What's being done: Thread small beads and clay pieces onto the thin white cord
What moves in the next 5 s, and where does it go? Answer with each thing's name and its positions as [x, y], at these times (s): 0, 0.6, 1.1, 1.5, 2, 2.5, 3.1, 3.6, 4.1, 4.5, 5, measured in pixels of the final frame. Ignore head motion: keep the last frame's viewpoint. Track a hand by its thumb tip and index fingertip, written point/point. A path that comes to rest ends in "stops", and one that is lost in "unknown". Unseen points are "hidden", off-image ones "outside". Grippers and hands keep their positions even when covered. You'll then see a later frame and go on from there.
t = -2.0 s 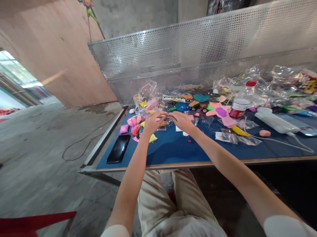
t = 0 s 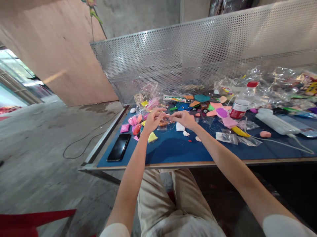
thin white cord: [168, 119] [168, 121] [169, 117] [171, 120] [170, 120] [169, 117] [169, 120] [169, 120] [168, 119] [166, 116] [167, 126]
left hand: [166, 113]/[167, 111] [165, 112]/[168, 111] [168, 115]/[166, 111] [170, 117]/[169, 116] [170, 118]/[169, 119] [170, 117]/[159, 104] [171, 120]/[168, 119] [170, 118]/[167, 120] [167, 114]/[166, 120] [145, 104]/[150, 106] [170, 115]/[170, 115]
right hand: [168, 119]/[169, 121] [169, 122]/[174, 125] [171, 114]/[175, 119] [169, 116]/[171, 118] [170, 120]/[171, 119] [169, 116]/[169, 118] [168, 118]/[169, 120] [168, 118]/[170, 120] [167, 117]/[168, 120] [171, 115]/[174, 118] [170, 118]/[172, 120]

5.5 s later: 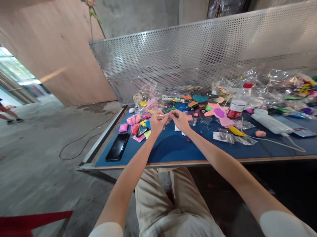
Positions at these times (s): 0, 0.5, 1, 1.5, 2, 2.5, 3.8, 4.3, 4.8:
thin white cord: [167, 119] [166, 114] [170, 116] [166, 117] [166, 118] [165, 120] [170, 127] [165, 130] [167, 124]
left hand: [169, 113]/[163, 114] [146, 106]/[150, 110] [173, 122]/[168, 113] [169, 118]/[163, 107] [166, 112]/[165, 112] [145, 103]/[148, 107] [169, 117]/[168, 117] [167, 115]/[165, 117] [170, 120]/[169, 117]
right hand: [168, 113]/[169, 115] [173, 111]/[175, 112] [172, 112]/[173, 115] [168, 118]/[167, 119] [167, 117]/[165, 119] [170, 114]/[173, 116] [167, 118]/[171, 119] [168, 122]/[170, 122] [167, 122]/[169, 120]

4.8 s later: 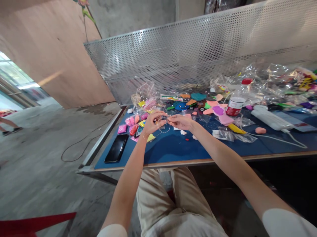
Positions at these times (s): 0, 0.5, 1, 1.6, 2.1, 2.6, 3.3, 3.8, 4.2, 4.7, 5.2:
thin white cord: [165, 124] [166, 122] [168, 119] [166, 118] [166, 126] [162, 126] [165, 131] [166, 134] [163, 134] [160, 133] [163, 123]
left hand: [168, 120]/[168, 117] [168, 118]/[166, 118] [167, 117]/[168, 115] [164, 119]/[164, 123] [166, 125]/[168, 116] [165, 118]/[161, 122] [161, 123]/[166, 111] [163, 122]/[161, 124] [162, 120]/[159, 123] [163, 117]/[159, 120] [165, 115]/[165, 114]
right hand: [165, 121]/[168, 120] [165, 120]/[169, 120] [167, 113]/[170, 115] [167, 115]/[171, 116] [166, 118]/[170, 118] [161, 121]/[163, 121] [165, 122]/[168, 124] [164, 126]/[167, 126] [163, 124]/[165, 126] [161, 123]/[161, 125] [164, 117]/[165, 119]

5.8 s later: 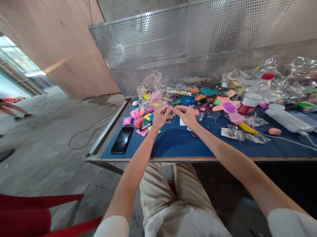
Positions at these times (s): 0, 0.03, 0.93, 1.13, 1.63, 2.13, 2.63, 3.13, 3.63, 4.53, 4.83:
left hand: [173, 108]/[172, 109] [173, 108]/[172, 109] [169, 104]/[167, 103] [174, 107]/[173, 110] [175, 109]/[172, 108] [178, 116]/[172, 104] [173, 109]/[170, 113] [173, 110]/[172, 105] [171, 108]/[168, 107] [173, 109]/[174, 106] [173, 109]/[174, 106]

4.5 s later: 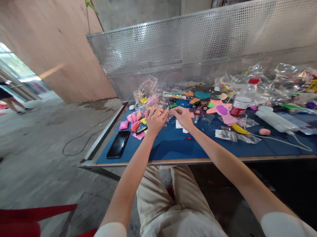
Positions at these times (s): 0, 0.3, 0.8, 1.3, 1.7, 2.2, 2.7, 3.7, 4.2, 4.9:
left hand: [169, 112]/[169, 110] [169, 113]/[170, 109] [170, 113]/[169, 113] [172, 115]/[168, 114] [172, 116]/[169, 114] [171, 114]/[165, 109] [161, 106]/[158, 104] [170, 111]/[170, 111] [175, 115]/[168, 112] [166, 114]/[166, 112]

